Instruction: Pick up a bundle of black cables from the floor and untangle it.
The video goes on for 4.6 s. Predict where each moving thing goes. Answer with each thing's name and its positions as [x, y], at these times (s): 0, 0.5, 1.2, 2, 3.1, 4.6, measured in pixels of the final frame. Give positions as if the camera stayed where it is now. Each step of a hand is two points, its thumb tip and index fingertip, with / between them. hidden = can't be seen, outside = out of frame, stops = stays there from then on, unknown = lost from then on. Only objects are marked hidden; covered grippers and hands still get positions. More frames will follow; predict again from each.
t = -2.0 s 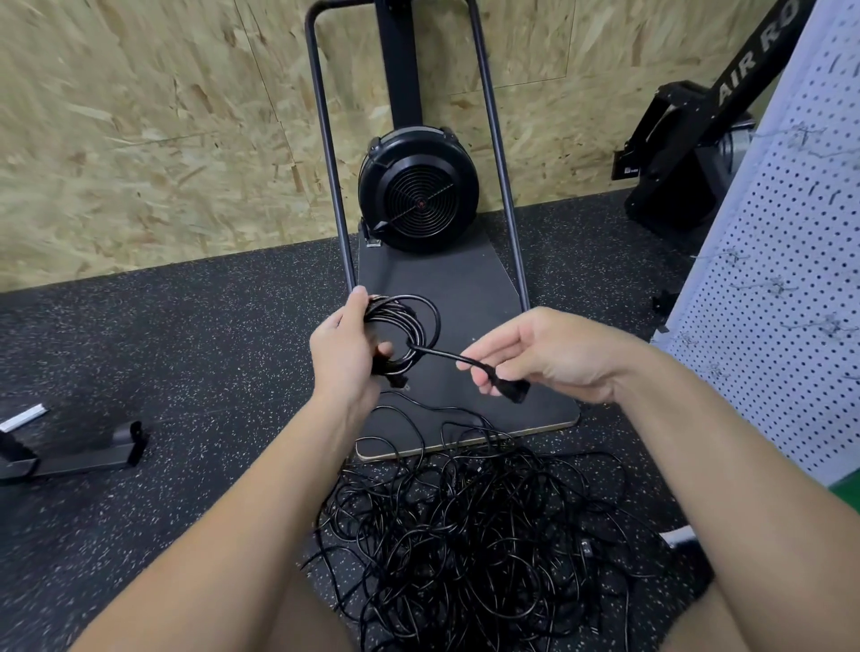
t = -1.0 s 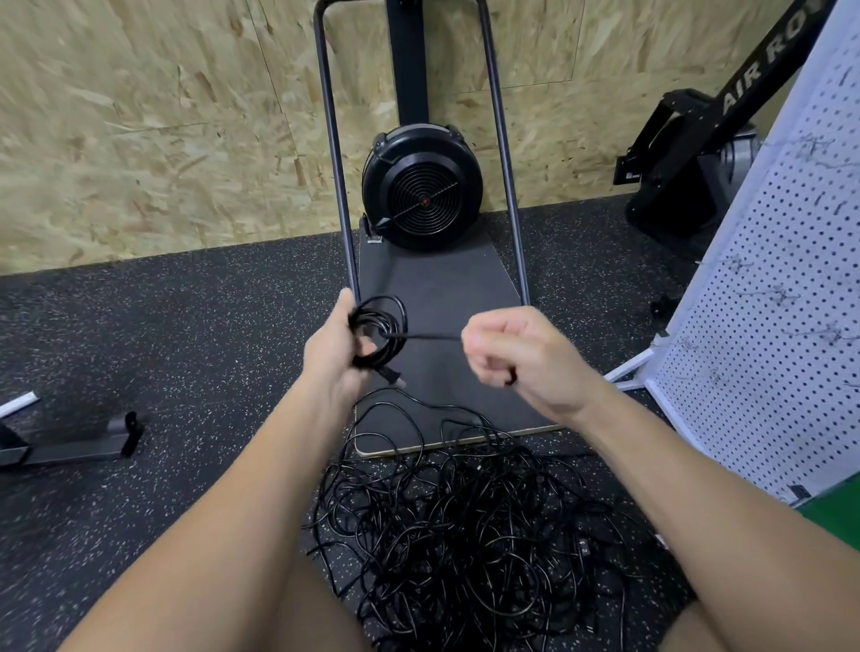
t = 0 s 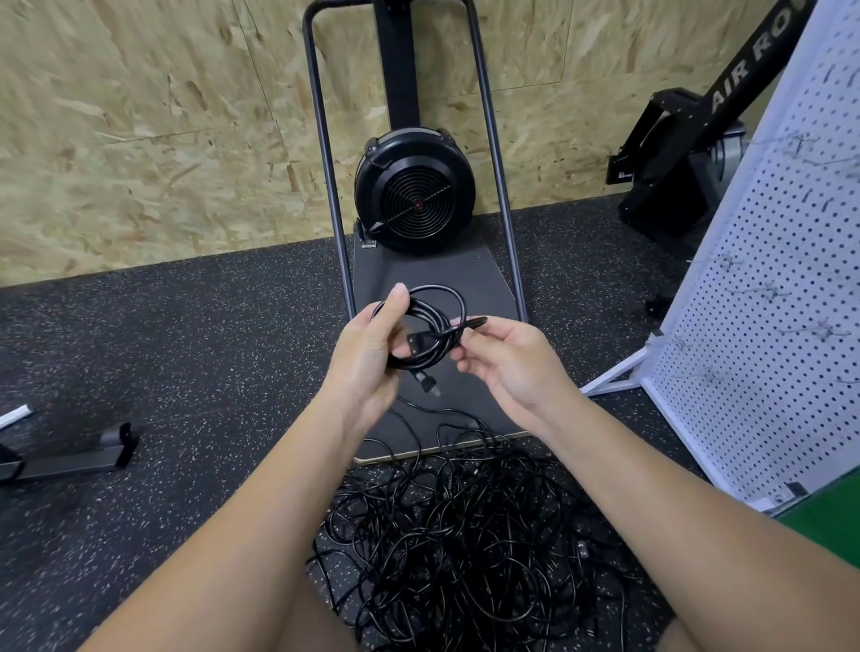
black power cable: [427, 331] [429, 325] [395, 325] [431, 322] [446, 337] [468, 327]
left hand: [406, 290]/[399, 314] [422, 301]/[406, 319] [364, 289]/[365, 312] [436, 338]/[432, 340] [450, 361]/[440, 357] [450, 322]/[460, 339]
right hand: [462, 341]/[452, 336] [432, 335]/[415, 351] [417, 394]/[415, 409] [473, 353]/[474, 337] [467, 346]/[462, 339] [487, 327]/[479, 324]

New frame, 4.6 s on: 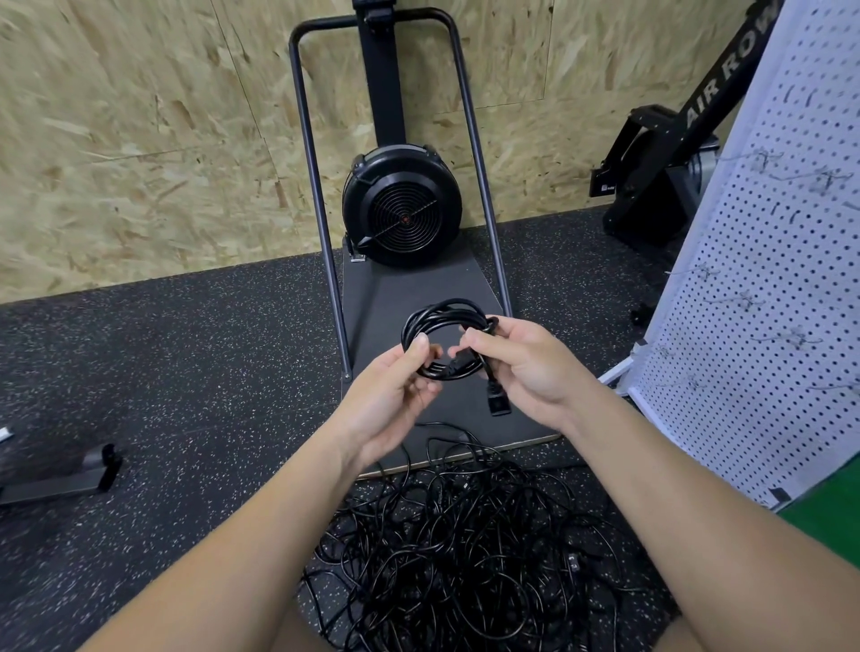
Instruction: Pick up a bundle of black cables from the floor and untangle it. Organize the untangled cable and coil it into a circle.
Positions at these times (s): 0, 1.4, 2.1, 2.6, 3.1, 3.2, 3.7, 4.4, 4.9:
black power cable: [449, 341] [479, 358] [616, 430] [635, 474] [632, 468] [643, 480] stops
black power cable: hidden hidden hidden hidden hidden hidden [557, 518] [534, 390] [492, 303]
left hand: [430, 338]/[440, 354] [431, 349]/[459, 358] [537, 426]/[543, 434] [528, 439]/[535, 441] [526, 447]/[529, 450] [522, 445]/[526, 448] [507, 449]/[507, 453] [515, 404]/[518, 421] [432, 298]/[437, 300]
right hand: [468, 341]/[460, 338] [499, 337]/[485, 335] [645, 417]/[631, 422] [658, 459]/[655, 456] [622, 465]/[630, 451] [588, 484]/[583, 470] [579, 521]/[554, 518] [542, 398]/[557, 406] [549, 356]/[538, 373]

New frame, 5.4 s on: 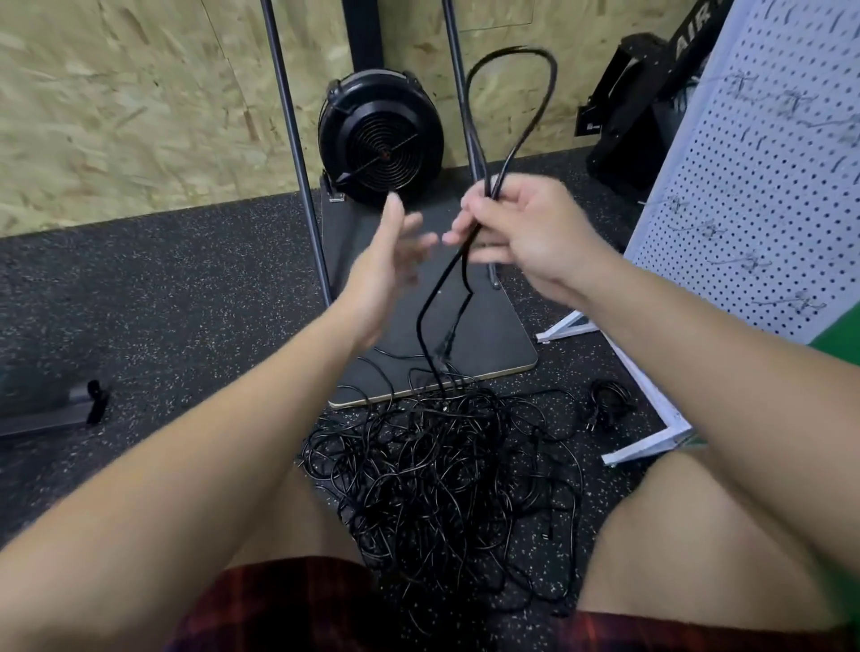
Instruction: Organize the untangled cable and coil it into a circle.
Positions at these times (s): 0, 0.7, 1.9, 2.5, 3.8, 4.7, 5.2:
black power cable: [484, 208] [450, 215] [470, 168] [496, 228] [445, 253] [403, 282] [456, 306]
left hand: [400, 203]/[430, 225] [324, 338]/[325, 384] [347, 86]/[375, 121] [452, 351]/[456, 355] [412, 289]/[406, 318] [371, 219]/[389, 206] [454, 292]/[473, 302]
right hand: [473, 209]/[466, 216] [599, 7]/[586, 13] [472, 128]/[466, 140] [529, 158]/[517, 165] [497, 244]/[489, 254] [433, 327]/[450, 340] [449, 251]/[475, 282]

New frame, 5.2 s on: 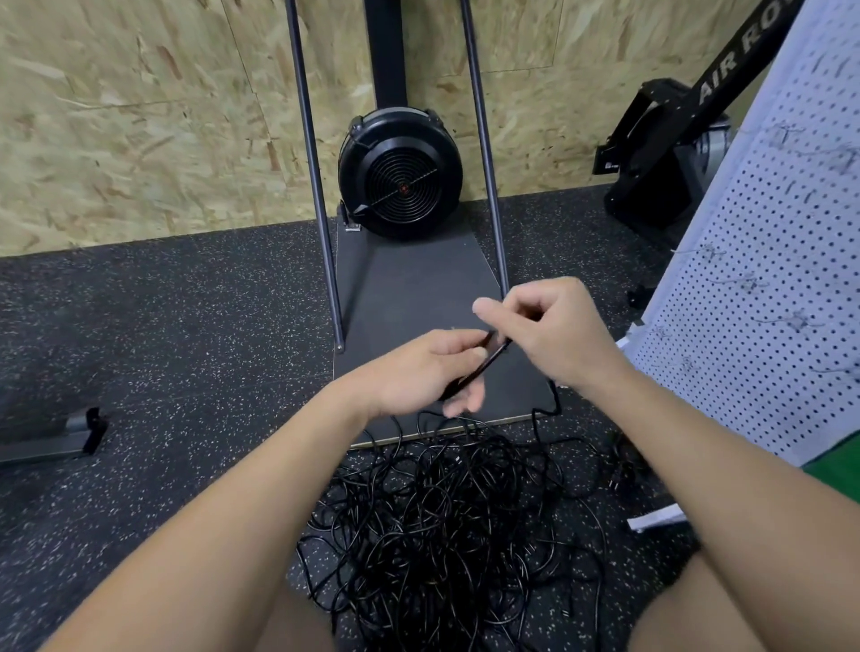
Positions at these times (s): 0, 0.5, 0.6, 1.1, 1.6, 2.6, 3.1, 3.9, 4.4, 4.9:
black power cable: [481, 367] [473, 336] [448, 311] [398, 333] [467, 349] [404, 330] [468, 360] [368, 314] [434, 344] [441, 326]
left hand: [479, 351]/[499, 361] [467, 311]/[485, 325] [434, 280]/[453, 291] [380, 280]/[395, 272] [473, 314]/[488, 367] [406, 288]/[416, 305] [475, 322]/[471, 365] [353, 287]/[359, 293] [448, 324]/[446, 348] [427, 291]/[434, 312]
right hand: [476, 308]/[504, 343] [499, 302]/[483, 320] [469, 363]/[483, 363] [448, 365]/[443, 371] [478, 325]/[503, 315] [456, 362]/[459, 368] [482, 314]/[498, 321] [485, 355]/[486, 361] [469, 339]/[474, 370] [469, 338]/[476, 329]

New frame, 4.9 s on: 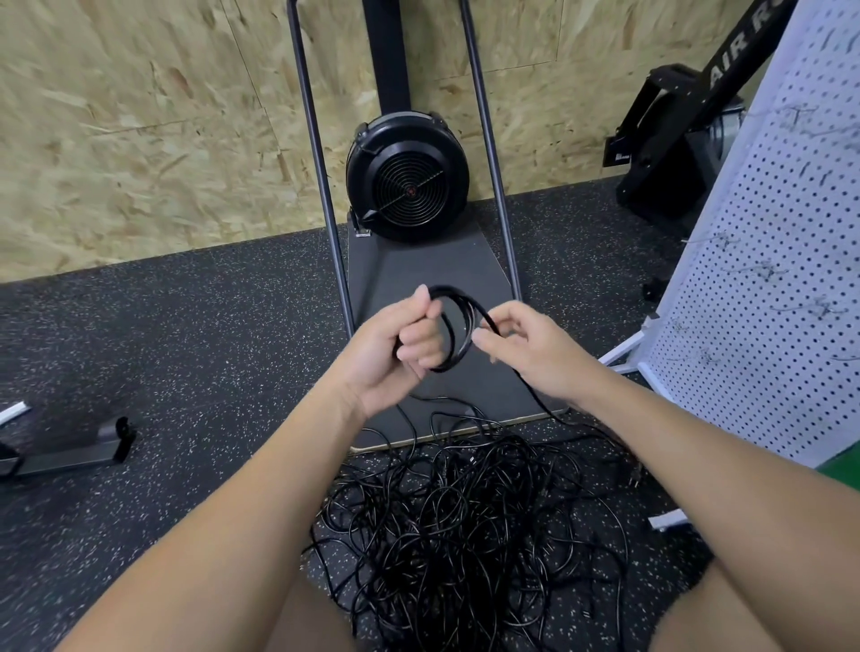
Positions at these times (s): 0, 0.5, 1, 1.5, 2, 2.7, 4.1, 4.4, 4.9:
black power cable: [443, 328] [361, 286] [436, 335] [450, 336] [379, 296] [474, 361] [473, 374] [435, 327] [436, 324]
left hand: [427, 294]/[435, 314] [335, 257]/[347, 261] [447, 318]/[448, 331] [454, 304]/[435, 327] [369, 265]/[381, 268] [478, 316]/[487, 359] [480, 327]/[473, 359] [424, 282]/[419, 312] [418, 278]/[413, 310]
right hand: [471, 338]/[479, 329] [486, 349]/[495, 356] [487, 317]/[489, 347] [483, 325]/[489, 348] [487, 341]/[494, 358] [456, 338]/[475, 289] [476, 352]/[473, 360] [509, 357]/[508, 372] [523, 324]/[518, 334]

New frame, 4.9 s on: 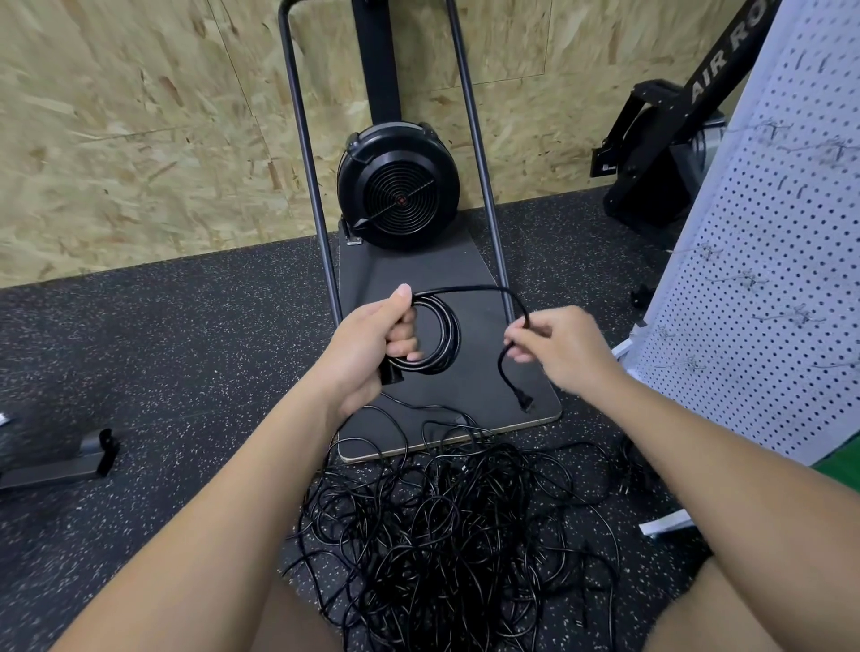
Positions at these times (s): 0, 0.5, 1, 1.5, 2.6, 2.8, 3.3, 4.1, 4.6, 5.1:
black power cable: [427, 333] [477, 367] [449, 345] [446, 321] [402, 308] [388, 300] [436, 302] [458, 317] [430, 312] [443, 308]
left hand: [409, 288]/[404, 320] [473, 333]/[462, 362] [436, 317]/[443, 341] [433, 303]/[445, 328] [373, 286]/[392, 316] [354, 277]/[373, 306] [393, 271]/[407, 301] [416, 280]/[437, 322] [405, 295]/[426, 319] [422, 301]/[437, 316]
right hand: [513, 333]/[508, 343] [524, 286]/[521, 295] [479, 325]/[502, 313] [448, 334]/[453, 327] [517, 296]/[501, 297] [564, 292]/[545, 289] [500, 330]/[496, 343] [473, 329]/[458, 324] [435, 343]/[439, 317] [445, 342]/[452, 324]

